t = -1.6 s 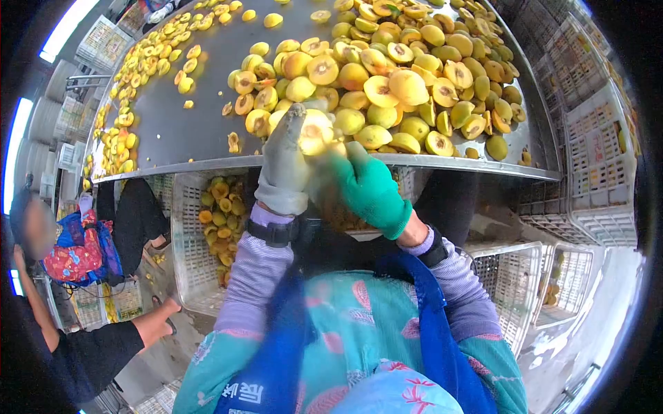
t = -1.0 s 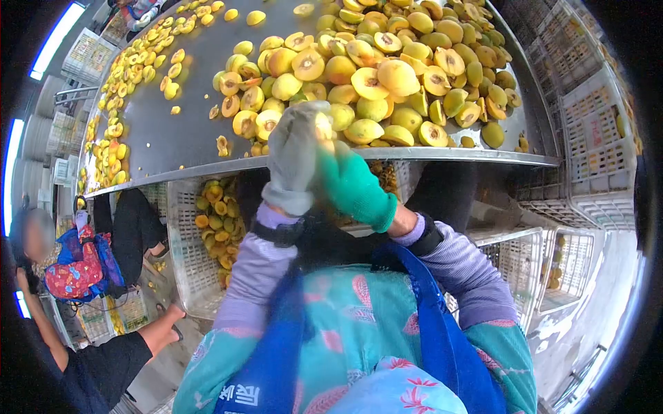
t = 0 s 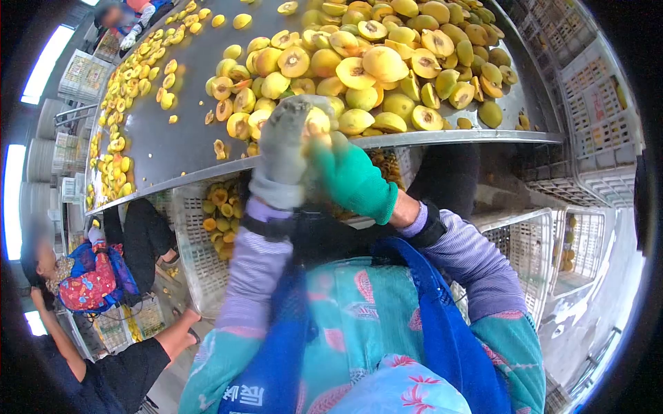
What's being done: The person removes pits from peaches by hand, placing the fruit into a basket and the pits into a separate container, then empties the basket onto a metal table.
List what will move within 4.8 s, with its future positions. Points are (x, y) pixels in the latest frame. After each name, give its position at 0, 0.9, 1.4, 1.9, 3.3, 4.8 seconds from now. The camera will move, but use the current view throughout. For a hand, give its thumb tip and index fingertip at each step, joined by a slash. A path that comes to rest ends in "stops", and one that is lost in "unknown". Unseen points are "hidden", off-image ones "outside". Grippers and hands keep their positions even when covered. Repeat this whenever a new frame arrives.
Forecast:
wooden-handled pitting knife: hidden (341, 203) hidden hidden (326, 211) hidden
yellow peach half: (260, 123) (260, 123) (260, 131) (260, 141) (319, 127) hidden
yellow peach half: (239, 125) (239, 125) (239, 125) (239, 125) (239, 125) (297, 133)
left hand: (306, 105)/(319, 107) (318, 105)/(330, 105) (243, 129)/(242, 129) (258, 149)/(259, 132) (315, 109)/(319, 105) (274, 114)/(297, 119)
right hand: (311, 156)/(323, 150) (312, 138)/(305, 170) (323, 182)/(313, 183) (303, 176)/(291, 156) (310, 144)/(301, 181) (297, 163)/(299, 156)

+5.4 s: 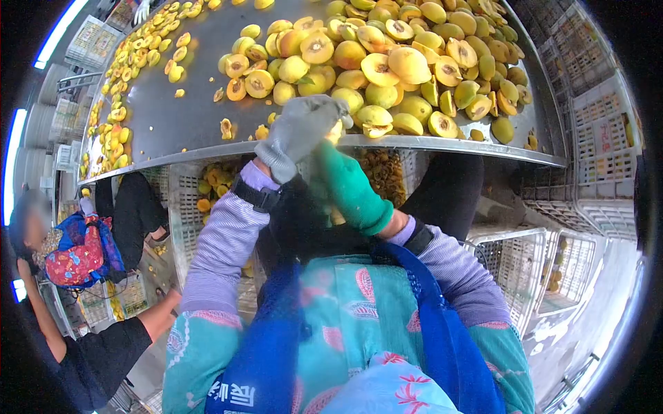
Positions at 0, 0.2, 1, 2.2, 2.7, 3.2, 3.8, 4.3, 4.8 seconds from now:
wooden-handled pitting knife: (334, 207) (336, 191) (356, 196) hidden (330, 214) (358, 204) hidden hidden hidden
yellow peach half: (334, 129) (320, 117) hidden hidden hidden hidden hidden hidden hidden
yellow peach half: (284, 93) (284, 93) (283, 91) (325, 129) (326, 138) hidden hidden hidden hidden
yellow peach half: (259, 84) (259, 84) (259, 84) (259, 84) (259, 84) (257, 73) (306, 113) (318, 117) (299, 119)
left hand: (339, 103)/(343, 112) (321, 91)/(341, 110) (291, 95)/(278, 84) (318, 102)/(329, 110) (331, 127)/(338, 123) (256, 80)/(245, 67) (309, 109)/(311, 99) (308, 95)/(319, 100) (275, 99)/(307, 91)
right hand: (326, 142)/(313, 171) (326, 129)/(319, 169) (348, 169)/(343, 190) (309, 162)/(313, 158) (315, 147)/(310, 184) (352, 170)/(351, 198) (309, 146)/(307, 135) (309, 152)/(309, 142) (320, 135)/(317, 142)

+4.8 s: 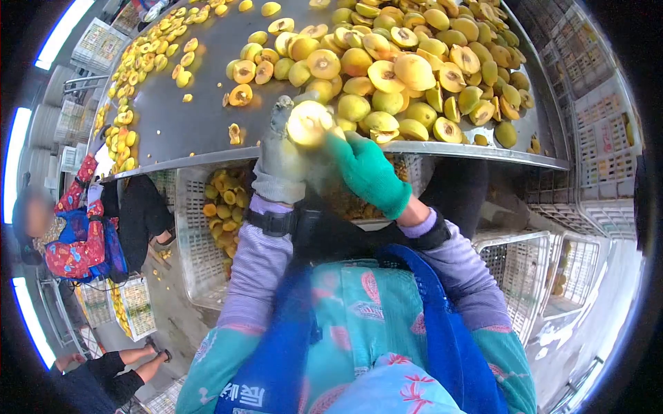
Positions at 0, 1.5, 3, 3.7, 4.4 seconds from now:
yellow peach half: (309, 123) (337, 137) (364, 125) hidden hidden
yellow peach half: (240, 95) (240, 95) (240, 95) (247, 89) (327, 127)
left hand: (286, 104)/(316, 97) (340, 115)/(341, 117) (358, 93)/(374, 113) (256, 93)/(250, 83) (314, 104)/(330, 107)
right hand: (329, 139)/(326, 147) (334, 175)/(333, 166) (355, 134)/(339, 171) (342, 162)/(344, 175) (321, 163)/(317, 145)

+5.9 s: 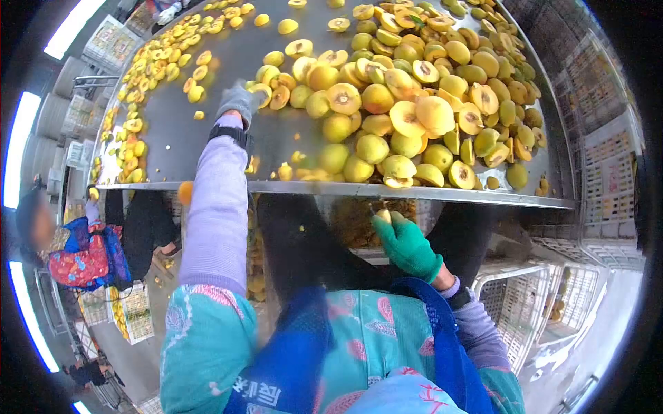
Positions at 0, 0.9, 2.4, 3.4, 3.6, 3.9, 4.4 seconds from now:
wooden-handled pitting knife: (381, 217) hidden (387, 246) (372, 259) (369, 262) (363, 267) (368, 268)
yellow peach half: (259, 95) (352, 169) hidden hidden hidden hidden hidden
yellow peach half: (280, 97) (280, 97) (282, 112) (358, 181) (364, 183) (370, 192) (358, 190)
left hand: (262, 96)/(244, 87) (343, 151)/(356, 153) (294, 114)/(282, 103) (345, 151)/(359, 154) (355, 152)/(366, 159) (372, 162)/(374, 168) (357, 161)/(369, 173)
right hand: (379, 219)/(382, 222) (345, 203)/(347, 190) (383, 215)/(373, 239) (348, 215)/(346, 195) (347, 214)/(346, 193) (348, 218)/(339, 216) (358, 204)/(348, 236)

